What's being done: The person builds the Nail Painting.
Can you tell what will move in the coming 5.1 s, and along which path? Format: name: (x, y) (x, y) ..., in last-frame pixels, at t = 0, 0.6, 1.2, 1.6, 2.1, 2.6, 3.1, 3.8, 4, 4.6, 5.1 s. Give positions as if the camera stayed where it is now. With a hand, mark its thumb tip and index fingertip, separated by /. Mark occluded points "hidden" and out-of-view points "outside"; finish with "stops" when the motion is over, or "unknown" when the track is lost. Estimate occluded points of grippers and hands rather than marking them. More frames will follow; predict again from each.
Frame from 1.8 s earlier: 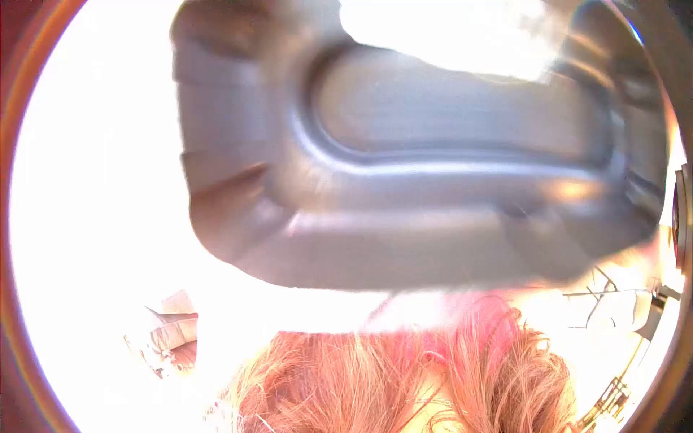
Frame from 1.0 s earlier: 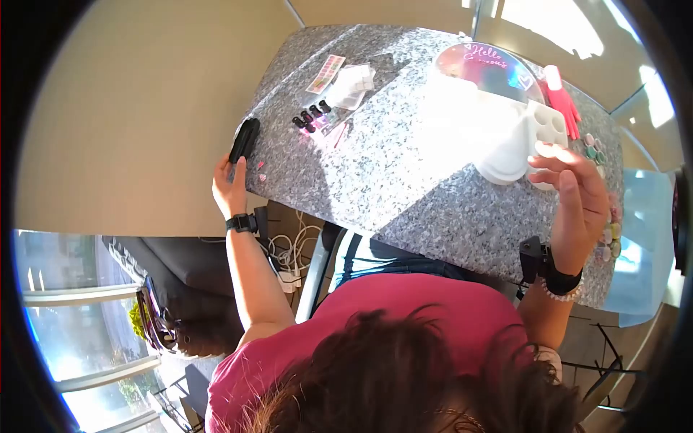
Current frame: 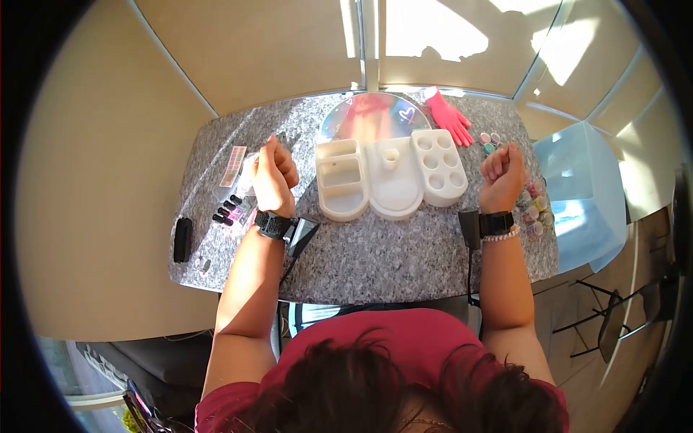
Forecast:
holographic Hello Gorgeous panel: (375, 116) (375, 116) (375, 116) (375, 116) (401, 128) (399, 112) (409, 121) (416, 131) (413, 132) (413, 138) (414, 139)
pink glitter pot: (485, 137) (485, 137) (485, 137) hidden hidden hidden hidden hidden hidden (500, 149) (462, 147)
left hand: (268, 134)/(272, 164) (278, 155)/(287, 187) (290, 159)/(301, 193) (309, 151)/(313, 177) (341, 134)/(335, 127) (344, 133)/(346, 124) (342, 145)/(344, 136) (346, 161)/(347, 156) (345, 164)/(349, 157) (347, 167)/(348, 163) (351, 167)/(352, 162)
right hand: (515, 142)/(502, 148) (497, 156)/(490, 178) (500, 161)/(493, 183) (498, 147)/(493, 164) (435, 118)/(436, 125) (435, 116)/(435, 120) (450, 121)/(447, 112) (451, 136)/(455, 132) (466, 137)/(459, 132) (495, 151)/(499, 147) (462, 152)/(464, 144)

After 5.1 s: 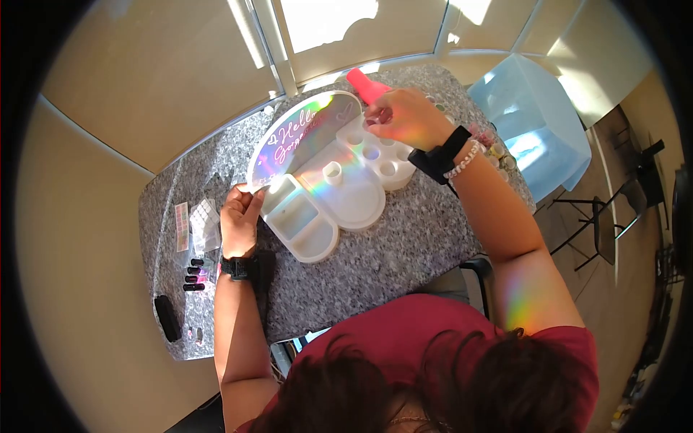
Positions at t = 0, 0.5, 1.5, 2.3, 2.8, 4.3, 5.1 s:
holographic Hello Gorgeous panel: (301, 136) (303, 136) (312, 136) (326, 135) (333, 133) (342, 131) (348, 130)
pink glitter pot: (374, 118) (355, 138) (372, 143) stops
purple glitter pot: (424, 103) (424, 103) (386, 119) (397, 128) stops
teal glitter pot: (425, 115) (425, 115) hidden (443, 114) (408, 139) (424, 150) (424, 150)
green glitter pot: (440, 107) (440, 107) (440, 107) (440, 107) (440, 107) (428, 133) (441, 142)
silver glitter pot: hidden (436, 127) hidden hidden hidden hidden (452, 125)
left hand: (258, 191)/(259, 184) (261, 193)/(262, 187) (272, 191)/(271, 183) (285, 188)/(284, 180) (291, 187)/(290, 179) (300, 185)/(298, 177) (308, 183)/(306, 175)
right hand: (373, 124)/(375, 114) (360, 143)/(357, 136) (389, 124)/(389, 111) (444, 117)/(444, 110) (409, 149)/(407, 134) (429, 140)/(427, 127) (457, 129)/(453, 116)

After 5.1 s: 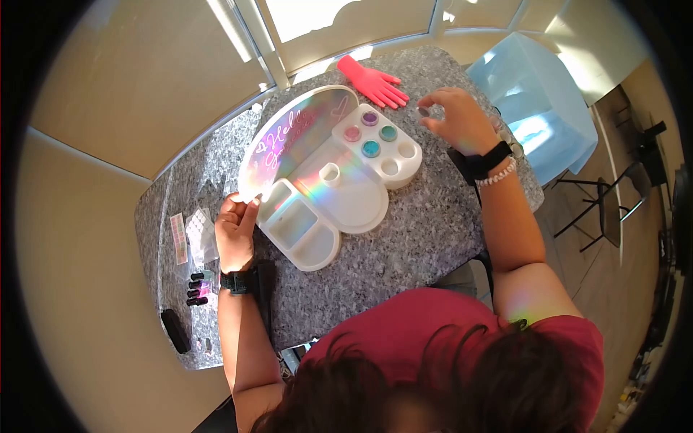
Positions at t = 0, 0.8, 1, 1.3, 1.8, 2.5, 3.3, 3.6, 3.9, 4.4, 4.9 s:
holographic Hello Gorgeous panel: (292, 134) (297, 135) (299, 133) (301, 133) (303, 131) (313, 119) stops
silver glitter pot: (424, 111) (393, 167) stops
white glitter pot: (442, 108) (442, 108) (451, 107) (434, 118) (418, 142) (428, 150) (440, 139) (425, 149) (416, 151) (410, 150) (409, 149)
pink nail polish bottle: hidden hidden hidden hidden hidden hidden (206, 287) (206, 287) (198, 287) (273, 224) (277, 212)
left hand: (254, 201)/(252, 191) (256, 200)/(256, 190) (259, 198)/(258, 189) (262, 197)/(260, 187) (263, 195)/(262, 186) (258, 186)/(246, 170) (193, 296)/(186, 291) (202, 289)/(193, 284) (196, 286)/(189, 282) (265, 228)/(259, 214) (287, 216)/(263, 195)
right hand: (428, 118)/(423, 102) (440, 111)/(439, 97) (452, 107)/(451, 101) (436, 121)/(436, 113) (418, 148)/(421, 136) (426, 159)/(430, 143) (432, 131)/(424, 125) (410, 161)/(415, 145) (409, 162)/(411, 151) (408, 160)/(401, 150) (407, 160)/(402, 151)

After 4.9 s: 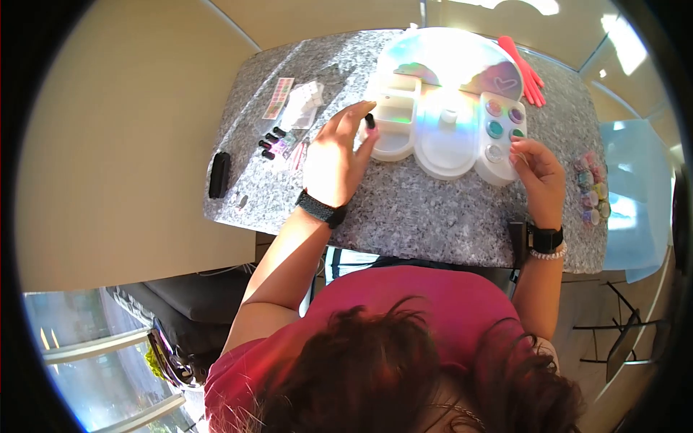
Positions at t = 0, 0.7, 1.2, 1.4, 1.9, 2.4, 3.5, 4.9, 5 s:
magenta nail polish bottle: (269, 146) (264, 145) (288, 119) (379, 128) (379, 123) (380, 118) stops
purple nail polish bottle: (276, 142) (276, 142) (276, 142) (276, 142) (276, 142) (272, 134) (389, 119) (396, 113) (396, 113)
teal nail polish bottle: (283, 135) (283, 135) (283, 135) (283, 135) (283, 135) (283, 135) (283, 135) (394, 122) (402, 120)
left hand: (379, 132)/(369, 100) (262, 138)/(257, 133) (282, 115)/(276, 110) (376, 125)/(377, 117) (382, 121)/(381, 105) (273, 130)/(265, 122) (390, 124)/(390, 108) (387, 129)/(393, 95) (393, 126)/(404, 95)

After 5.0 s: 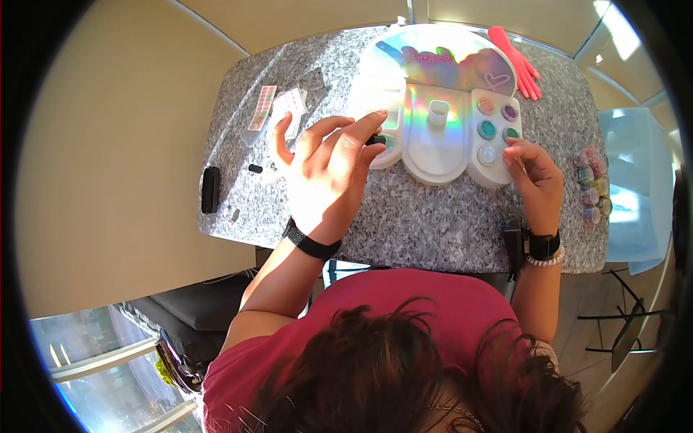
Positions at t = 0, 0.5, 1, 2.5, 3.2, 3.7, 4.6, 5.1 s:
white glitter pot: (510, 154) (509, 153) (509, 151) (511, 150) (510, 148) (509, 148) (519, 149) (526, 150)
pink nail file: (283, 171) (283, 171) (283, 171) hidden (308, 144) (384, 157) (399, 158) (399, 158)
left hand: (375, 146)/(382, 114) (387, 136)/(391, 125) (386, 131)/(384, 110) (316, 138)/(292, 125) (307, 149)/(306, 137) (387, 158)/(383, 147) (352, 128)/(337, 107) (356, 136)/(339, 113)
right hand: (507, 158)/(507, 147) (508, 158)/(506, 145) (507, 157)/(505, 146) (508, 155)/(507, 144) (509, 154)/(507, 143) (508, 153)/(507, 144) (517, 148)/(522, 139) (522, 148)/(529, 136)

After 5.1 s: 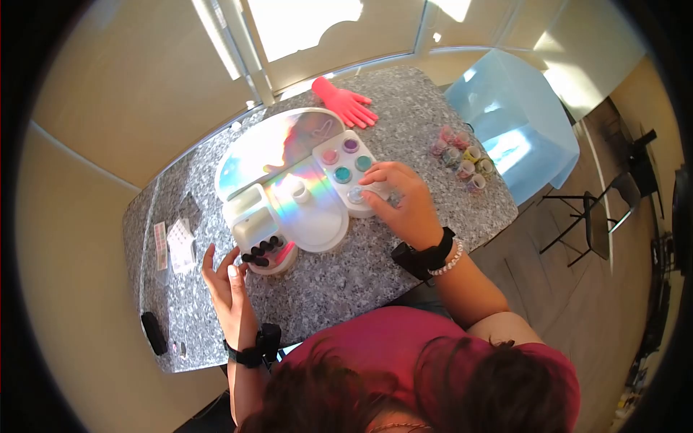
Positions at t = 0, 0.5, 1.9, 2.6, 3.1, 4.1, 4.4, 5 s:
jar of dark green decorations: hidden (480, 165) (416, 223) (401, 227) (401, 235) (402, 241) (409, 229) (407, 231)
jar of yellow decorations: (472, 155) (472, 155) (475, 156) (414, 218) (411, 227) (408, 236) (412, 227) hidden
left hand: (230, 262)/(213, 243) (218, 268)/(192, 229) (391, 255)/(397, 229) (398, 243)/(400, 222) (395, 243)/(394, 229) (396, 239)/(392, 226) (406, 243)/(405, 221) (408, 262)/(412, 229)
right hand: (367, 193)/(368, 180) (466, 160)/(469, 147) (486, 159)/(473, 146) (421, 226)/(417, 204) (417, 236)/(414, 223) (411, 249)/(409, 226) (457, 184)/(463, 165) (468, 141)/(469, 121)

